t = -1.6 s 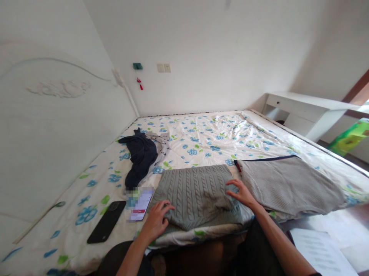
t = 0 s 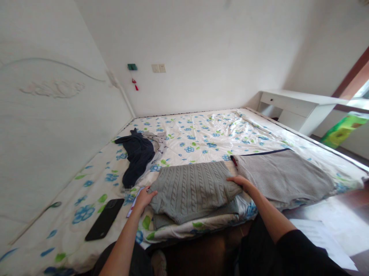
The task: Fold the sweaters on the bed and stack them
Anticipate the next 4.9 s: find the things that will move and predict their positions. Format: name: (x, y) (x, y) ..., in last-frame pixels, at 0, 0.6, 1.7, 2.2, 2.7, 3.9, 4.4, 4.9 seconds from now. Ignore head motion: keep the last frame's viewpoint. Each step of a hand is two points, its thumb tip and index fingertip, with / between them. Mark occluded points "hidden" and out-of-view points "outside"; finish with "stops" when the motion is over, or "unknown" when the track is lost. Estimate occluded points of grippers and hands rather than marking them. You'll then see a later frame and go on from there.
left hand: (156, 190)/(155, 187) (172, 227)/(182, 217) (164, 186)/(160, 179) (169, 182)/(165, 184) unknown
right hand: (227, 178)/(230, 175) (220, 211)/(212, 202) (228, 175)/(229, 171) (220, 177)/(223, 177) (223, 174)/(227, 171) (234, 198)/(231, 197) (228, 191)/(227, 189) (237, 187)/(239, 183)

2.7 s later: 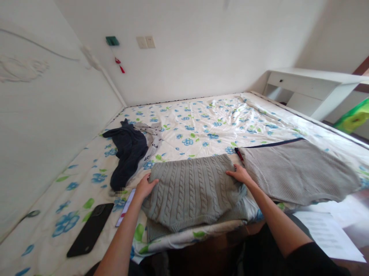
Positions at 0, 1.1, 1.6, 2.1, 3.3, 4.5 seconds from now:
right hand: (227, 171)/(230, 166) (241, 201)/(237, 199) (233, 192)/(232, 189) (243, 186)/(246, 180) (184, 175)/(185, 165) (200, 176)/(201, 167)

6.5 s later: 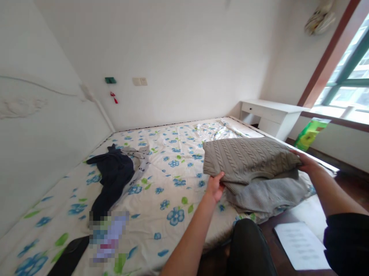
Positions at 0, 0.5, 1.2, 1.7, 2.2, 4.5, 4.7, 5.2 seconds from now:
gray-green cable-knit sweater: (251, 159) (259, 175) stops
navy knit sweater: (114, 175) (114, 175) (114, 175) (109, 168) (134, 231) (161, 199) (163, 206) (166, 216)
left hand: (225, 175)/(219, 168) (197, 216)/(195, 212) (109, 215)/(102, 207) (103, 180)/(105, 179) (113, 210)/(110, 198) (96, 129)/(90, 132) (124, 152)/(122, 150) (120, 251)/(116, 253)

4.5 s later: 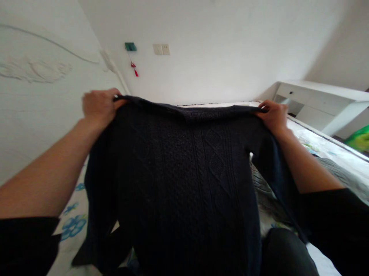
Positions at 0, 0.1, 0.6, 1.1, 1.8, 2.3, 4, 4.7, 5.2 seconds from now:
navy knit sweater: (187, 188) (187, 193) (189, 203) (193, 207) (194, 210) (191, 201) (191, 211) (192, 206) (194, 204)
left hand: (115, 95)/(109, 100) (147, 129)/(144, 127) (146, 234)/(142, 233) (159, 246)/(155, 242) unknown
right hand: (257, 113)/(260, 110) (240, 139)/(241, 135) (237, 230)/(245, 227) (244, 243)/(241, 231) (249, 226)/(251, 223) (297, 217)/(302, 218) (198, 135)/(199, 132) (219, 181)/(219, 176) (231, 171)/(231, 171)

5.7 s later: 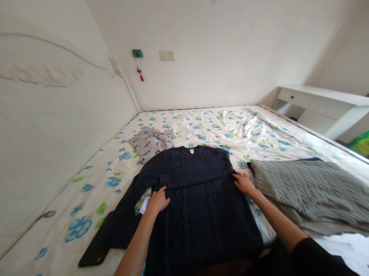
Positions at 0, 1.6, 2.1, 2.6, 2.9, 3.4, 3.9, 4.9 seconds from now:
left hand: (167, 199)/(167, 195) (14, 261)/(10, 274) (36, 226)/(38, 230) (62, 113)/(61, 110) (194, 151)/(194, 140) (162, 194)/(164, 187) (156, 185)/(153, 185) (162, 254)/(156, 238)

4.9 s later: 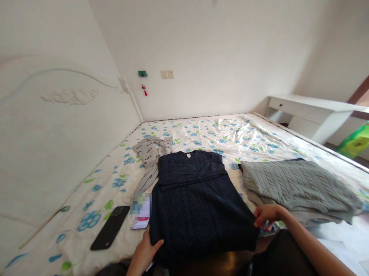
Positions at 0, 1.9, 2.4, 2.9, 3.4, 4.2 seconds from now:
navy knit sweater: (197, 201) (193, 207) (202, 205) (202, 201) (202, 202) (203, 206)
left hand: (160, 238)/(155, 227) (166, 165)/(165, 166) (173, 157)/(170, 157) (171, 181)/(169, 175) (169, 185)/(172, 180) (166, 187)/(167, 184)
right hand: (255, 229)/(260, 224) (215, 157)/(217, 157) (225, 153)/(228, 154) unknown

